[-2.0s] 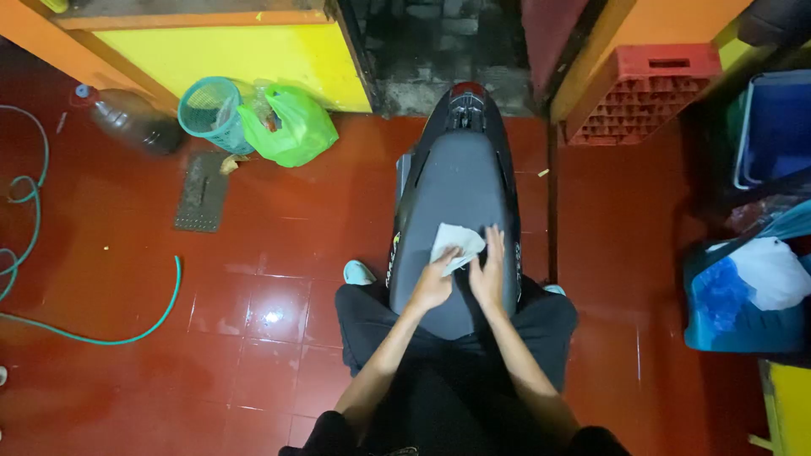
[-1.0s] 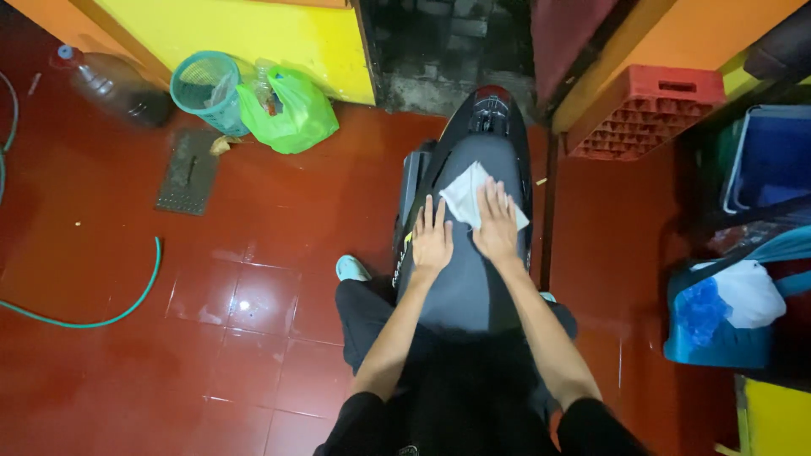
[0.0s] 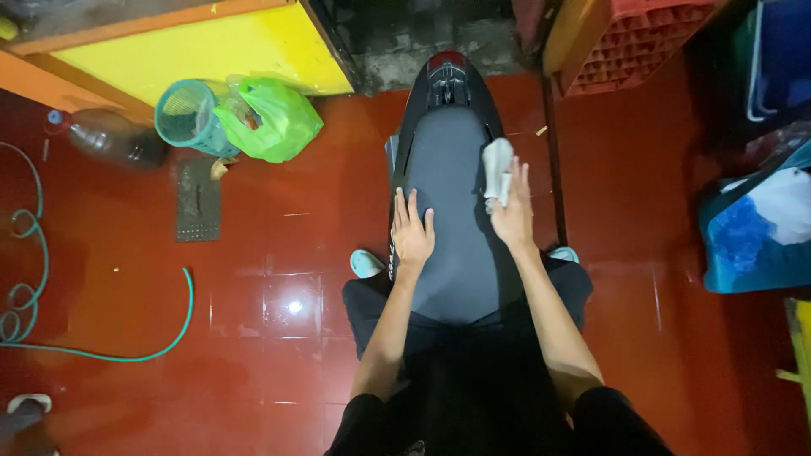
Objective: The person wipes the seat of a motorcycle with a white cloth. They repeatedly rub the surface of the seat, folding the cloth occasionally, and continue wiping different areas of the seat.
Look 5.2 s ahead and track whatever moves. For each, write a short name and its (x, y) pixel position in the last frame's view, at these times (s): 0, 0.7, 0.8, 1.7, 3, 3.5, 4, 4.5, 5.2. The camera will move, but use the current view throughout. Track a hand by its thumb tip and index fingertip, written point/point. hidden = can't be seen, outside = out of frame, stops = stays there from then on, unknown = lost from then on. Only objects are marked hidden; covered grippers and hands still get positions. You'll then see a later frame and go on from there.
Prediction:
white cloth: (498, 170) (458, 241) (465, 226) (456, 185) (489, 202) (508, 123) (473, 183) (453, 226) (399, 110)
left hand: (431, 210)/(414, 190) (423, 210)/(415, 190) (422, 211)/(414, 192) (428, 207)/(419, 185) (436, 203)/(427, 181) (439, 207)/(429, 186) (443, 214)/(431, 191) (437, 241)/(440, 230) (421, 130)/(419, 116)
right hand: (496, 201)/(511, 161) (462, 249)/(472, 245) (471, 231)/(470, 232) (456, 206)/(439, 177) (475, 225)/(485, 185) (508, 147)/(531, 107) (466, 214)/(455, 177) (448, 253)/(447, 216) (468, 175)/(478, 144)

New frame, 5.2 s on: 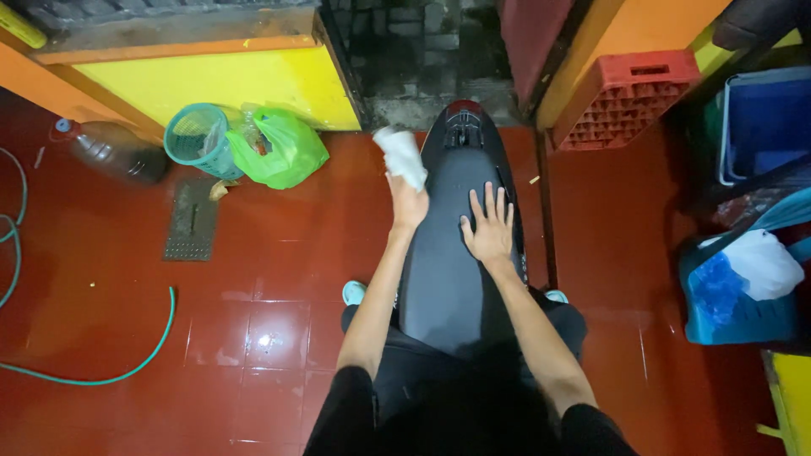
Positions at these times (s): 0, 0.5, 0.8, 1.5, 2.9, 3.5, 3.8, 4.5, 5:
white cloth: (402, 156) (437, 234) (437, 296) (450, 181) (527, 150) (447, 247) (434, 286) (444, 182) (431, 233)
left hand: (420, 174)/(420, 162) (433, 261)/(439, 222) (429, 326)/(429, 283) (434, 202)/(445, 170) (430, 222)/(419, 197) (428, 229)/(416, 200) (428, 225)/(416, 201) (428, 229)/(410, 212) (429, 236)/(410, 214)
right hand: (460, 219)/(471, 191) (470, 224)/(467, 192) (468, 213)/(469, 192) (471, 213)/(475, 194) (502, 176)/(505, 164) (451, 278)/(437, 247) (449, 283)/(445, 283) (449, 213)/(437, 182) (442, 245)/(432, 228)

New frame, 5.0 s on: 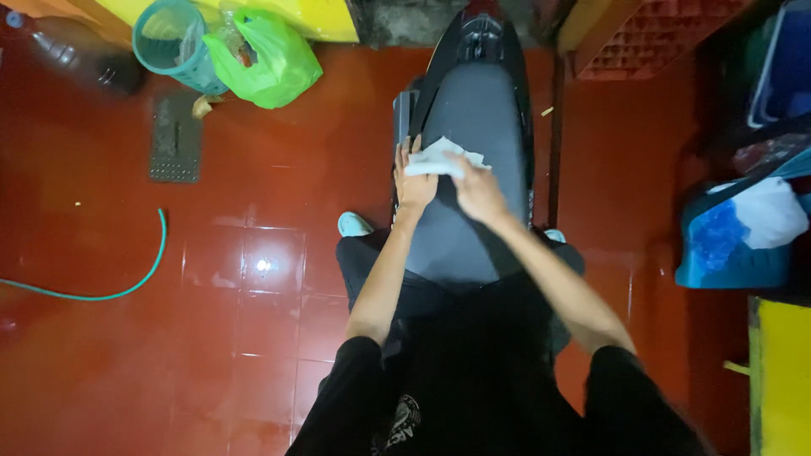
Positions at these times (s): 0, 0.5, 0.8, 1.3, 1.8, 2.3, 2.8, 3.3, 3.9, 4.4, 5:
white cloth: (442, 160) (455, 71) (449, 140) (447, 168) (481, 98) (471, 200) (511, 29) (453, 141) (432, 153) (437, 72) (450, 172)
left hand: (438, 164)/(418, 139) (437, 155)/(417, 137) (436, 159)/(419, 138) (433, 182)/(422, 163) (431, 182)/(414, 159) (431, 152)/(415, 143) (433, 149)/(413, 139) (438, 154)/(423, 140) (422, 162)/(422, 156) (453, 94)/(423, 68) (444, 205)/(459, 164)
right hand: (453, 174)/(444, 154) (472, 100)/(459, 72) (454, 176)/(443, 143) (460, 188)/(447, 154) (484, 130)/(475, 89) (489, 204)/(474, 180) (494, 68)/(513, 36) (452, 170)/(451, 137) (426, 186)/(426, 147) (482, 162)/(495, 134) (500, 162)/(503, 138)

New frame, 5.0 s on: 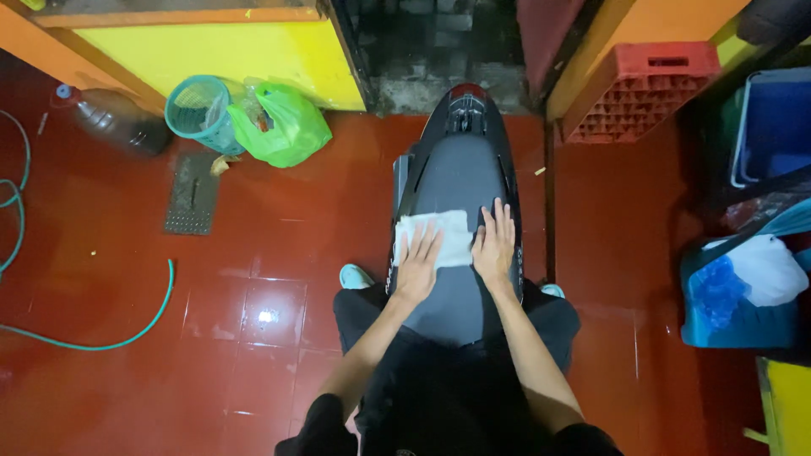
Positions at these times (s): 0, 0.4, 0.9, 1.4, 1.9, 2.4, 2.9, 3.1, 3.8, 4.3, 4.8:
white cloth: (435, 238) (393, 221) (448, 174) (460, 250) (491, 227) (468, 158) (480, 242) (520, 258) (483, 131) (516, 250) (472, 259)
left hand: (430, 268)/(442, 231) (387, 217)/(385, 209) (444, 200)/(451, 165) (452, 256)/(447, 235) (472, 249)/(467, 204) (442, 211)/(419, 186) (441, 210)/(422, 185) (443, 209)/(423, 185) (442, 214)/(420, 190) (442, 211)/(423, 187) (468, 273)/(460, 250)
right hand: (481, 229)/(482, 208) (480, 231)/(480, 212) (482, 233)/(483, 214) (482, 245)/(492, 224) (497, 219)/(499, 207) (466, 175)/(464, 146) (477, 267)/(462, 230) (515, 275)/(519, 247) (482, 138)/(485, 115) (510, 261)/(511, 238) (460, 262)/(476, 234)

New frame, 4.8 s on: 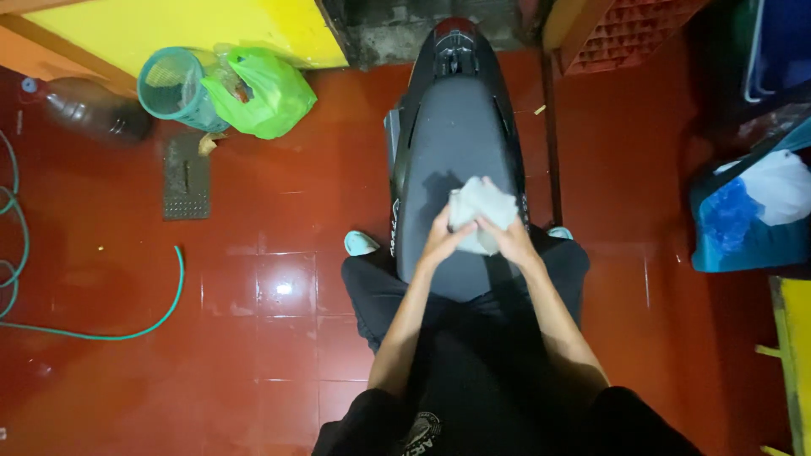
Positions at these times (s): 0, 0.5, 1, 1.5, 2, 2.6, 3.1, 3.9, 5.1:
white cloth: (482, 213) (457, 231) (461, 226) (455, 217) (447, 218) (447, 210) (435, 63) (394, 189) (450, 195)
left hand: (478, 227)/(467, 204) (469, 254)/(453, 226) (465, 249)/(448, 208) (460, 224)/(443, 196) (450, 233)/(420, 197) (453, 204)/(450, 202) (431, 78)/(439, 43) (400, 198)/(402, 173) (407, 193)/(399, 178)
right hand: (470, 217)/(484, 185) (458, 230)/(475, 172) (471, 209)/(492, 176) (462, 219)/(477, 178) (460, 221)/(474, 187) (459, 189)/(466, 150) (474, 171)/(490, 144) (472, 173)/(481, 149) (441, 218)/(427, 188)

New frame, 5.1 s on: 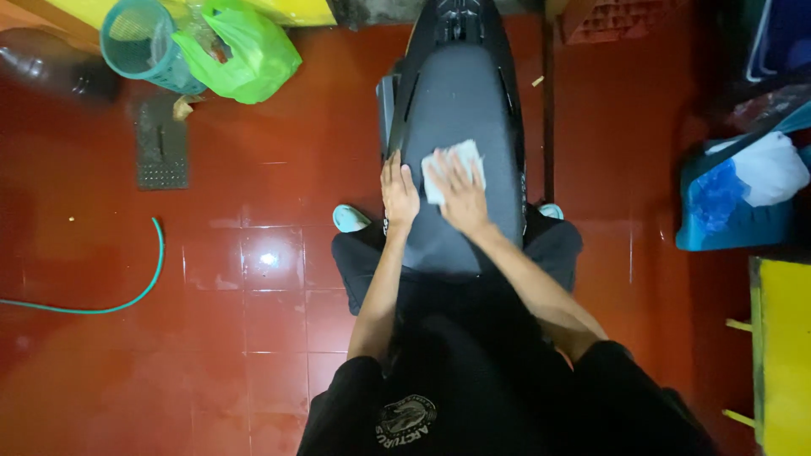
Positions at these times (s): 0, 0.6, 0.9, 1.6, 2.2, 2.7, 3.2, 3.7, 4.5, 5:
white cloth: (452, 171) (494, 67) (485, 110) (550, 105) (501, 78) (523, 186) (466, 189) (466, 73) (406, 171) (436, 116)
left hand: (407, 168)/(398, 152) (433, 170)/(394, 152) (432, 169)/(395, 151) (451, 116)/(411, 91) (450, 112)/(411, 88) (451, 112)/(413, 86) (478, 191)/(469, 148) (461, 90)/(469, 57) (402, 171)/(401, 161) (439, 142)/(459, 105)
right hand: (441, 195)/(428, 164) (493, 79)/(497, 43) (485, 131)/(476, 98) (541, 114)/(557, 81) (500, 95)/(490, 61) (522, 192)/(519, 167) (461, 185)/(471, 164) (479, 161)/(494, 134) stops

